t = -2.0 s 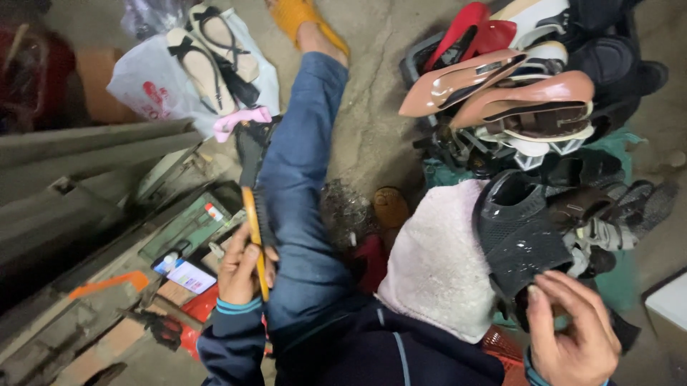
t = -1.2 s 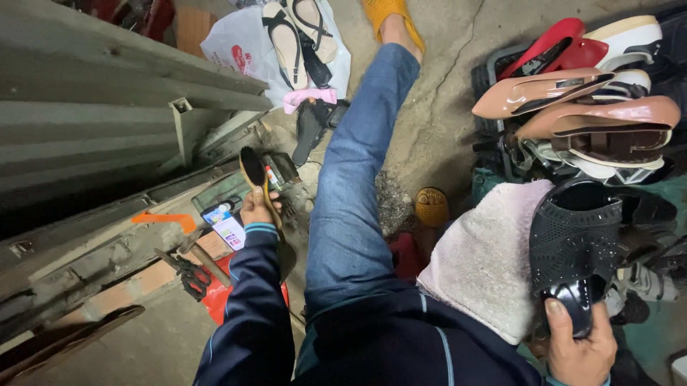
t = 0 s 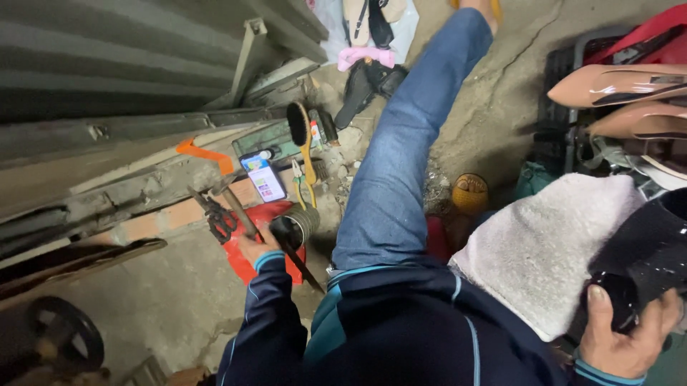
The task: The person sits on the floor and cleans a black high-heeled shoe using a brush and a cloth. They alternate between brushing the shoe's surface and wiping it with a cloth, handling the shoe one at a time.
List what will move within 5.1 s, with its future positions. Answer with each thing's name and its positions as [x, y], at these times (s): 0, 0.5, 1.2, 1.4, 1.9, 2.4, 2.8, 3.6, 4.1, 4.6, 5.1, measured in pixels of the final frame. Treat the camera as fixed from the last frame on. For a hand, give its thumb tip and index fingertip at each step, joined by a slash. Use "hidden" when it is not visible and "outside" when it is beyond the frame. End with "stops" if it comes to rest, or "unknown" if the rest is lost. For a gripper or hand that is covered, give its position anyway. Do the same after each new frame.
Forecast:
black high-heeled sandal: [642, 257] [657, 251] [639, 251] [640, 259] [652, 281] [629, 290] [630, 305] [630, 296] [625, 285] [649, 283] [652, 263]
rubber mallet: [284, 234] [271, 230] [541, 279] [640, 335] [647, 296] outside [590, 228] [617, 213] [607, 201] [673, 287] outside
left hand: [263, 222]/[256, 232] [260, 247]/[256, 255] [482, 277]/[488, 258] [566, 305]/[587, 283] [588, 282]/[599, 253] [603, 279]/[617, 269] [551, 249]/[530, 259] [558, 226]/[554, 242] [554, 216]/[561, 218] [596, 274]/[597, 268] [601, 330]/[605, 322]
right hand: [595, 288]/[644, 283] [593, 282]/outside [602, 285]/outside [606, 294]/outside [626, 305]/outside [600, 329]/outside [629, 357]/[654, 342] [623, 344]/[657, 328] [685, 344]/[594, 327] [673, 329]/[631, 290] [661, 318]/[637, 291]

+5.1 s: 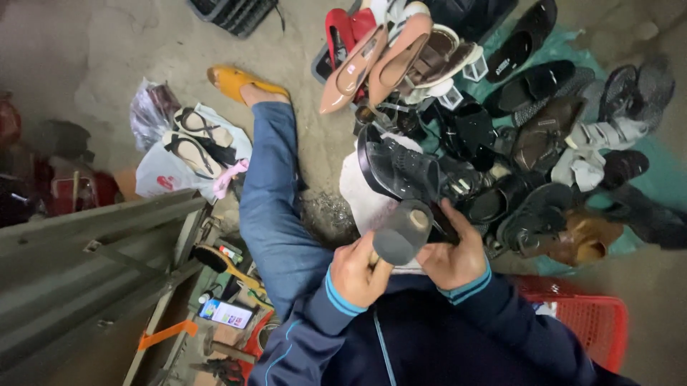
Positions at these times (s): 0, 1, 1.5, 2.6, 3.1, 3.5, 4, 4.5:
black high-heeled sandal: [404, 177] [385, 182] [367, 172] [371, 176] [414, 197] [430, 212] [426, 208] [418, 213]
rubber mallet: [400, 234] [385, 237] [374, 206] [365, 240] [371, 228] [360, 195] [366, 171] [368, 169]
left hand: [382, 255]/[387, 245] [385, 259]/[387, 242] [371, 227]/[371, 223] [363, 245]/[372, 245] [365, 238]/[366, 239] [351, 216]/[351, 217] [359, 193]/[355, 188] [355, 192]/[351, 191]
right hand: [444, 203]/[417, 199] [469, 220]/[416, 200] [395, 213]/[407, 178] [400, 196]/[405, 177] [443, 226]/[452, 195] [459, 239]/[465, 214] [454, 242]/[460, 210] [431, 247]/[439, 213]

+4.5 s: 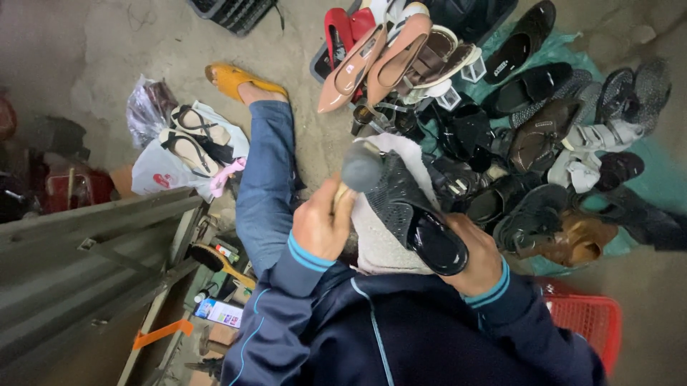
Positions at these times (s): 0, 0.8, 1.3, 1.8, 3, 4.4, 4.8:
black high-heeled sandal: [413, 212] [405, 205] [388, 194] [362, 170] [392, 168] [421, 178] [434, 188]
rubber mallet: [363, 168] [354, 169] [357, 169] [374, 205] [384, 260] [377, 206] [357, 227]
left hand: [350, 192]/[346, 191] [349, 195]/[341, 205] [346, 194]/[350, 196] [365, 229]/[365, 230] [362, 263]/[369, 242] [356, 232]/[365, 212] [347, 240]/[355, 230]
right hand: [427, 247]/[434, 212] [409, 235]/[417, 215] [391, 205]/[405, 205] [381, 194]/[389, 184] [400, 204]/[405, 179] [430, 199]/[425, 207] [452, 213]/[450, 220]

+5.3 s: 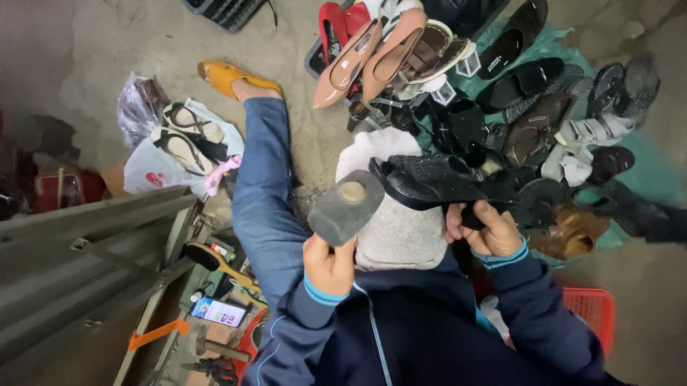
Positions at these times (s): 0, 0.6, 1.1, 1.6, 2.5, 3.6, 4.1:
black high-heeled sandal: [440, 186] [448, 194] [435, 211] [427, 218] [381, 185] [349, 176] [336, 173]
rubber mallet: [346, 208] [370, 199] [345, 196] [335, 183] [343, 190] [365, 220] [369, 190]
left hand: [347, 225]/[352, 219] [354, 225]/[360, 218] [340, 221]/[343, 241] [328, 209]/[338, 218] [334, 214]/[335, 218] [354, 238]/[356, 242] [356, 217]/[357, 222]
right hand: [480, 203]/[458, 212] [490, 211]/[473, 191] [468, 228]/[465, 201] [449, 241]/[467, 202] [392, 197]/[428, 161] [383, 193]/[391, 153] [379, 196]/[391, 158]

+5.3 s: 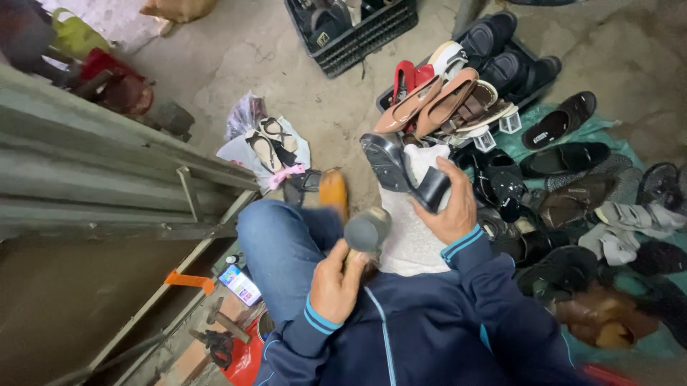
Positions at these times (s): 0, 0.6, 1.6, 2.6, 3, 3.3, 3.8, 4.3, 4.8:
black high-heeled sandal: [400, 172] [364, 157] [405, 167] [427, 194] [421, 189] [406, 160] [412, 167] [412, 166] [419, 168]
rubber mallet: [367, 231] [375, 190] [396, 180] [378, 161] [368, 153] [404, 177] [407, 190] [409, 192] [390, 175]
left hand: [362, 253]/[360, 251] [364, 201]/[366, 209] [371, 196]/[379, 173] [371, 177]/[371, 178] [362, 167]/[369, 163] [390, 189]/[386, 185] [394, 209]/[394, 189] [399, 210]/[399, 198] [386, 190]/[382, 189]
right hand: [410, 198]/[440, 163] [386, 178]/[402, 147] [421, 200]/[447, 171] [439, 227]/[478, 190] [430, 216]/[441, 190] [416, 196]/[431, 163] [417, 204]/[435, 172] [422, 201]/[438, 169] [424, 205]/[443, 172]

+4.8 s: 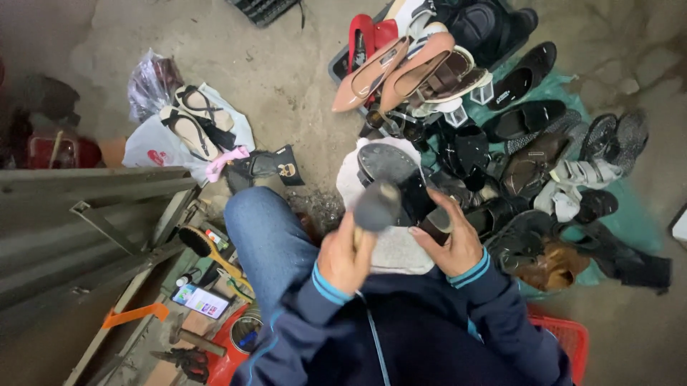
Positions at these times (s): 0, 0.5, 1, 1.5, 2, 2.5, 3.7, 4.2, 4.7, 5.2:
black high-heeled sandal: [403, 186] [403, 189] [424, 200] [429, 206] [423, 180] [417, 190] [411, 206] stops
rubber mallet: [376, 208] [344, 190] [351, 190] [361, 198] [364, 211] [364, 206] [356, 179] [355, 176] [362, 177] [360, 180]
left hand: [373, 230]/[367, 227] [349, 211]/[349, 213] [344, 214]/[344, 226] [352, 217]/[352, 225] [359, 232]/[363, 233] [361, 227]/[362, 235] [351, 203]/[355, 212] [352, 200]/[354, 211] [358, 201]/[358, 209] [357, 201]/[357, 207]
right hand: [413, 230]/[431, 190] [414, 228]/[426, 183] [437, 231]/[448, 190] [446, 226]/[448, 181] [433, 166]/[468, 141] [429, 170]/[453, 135] [405, 176]/[415, 142] [413, 178]/[418, 145] stops

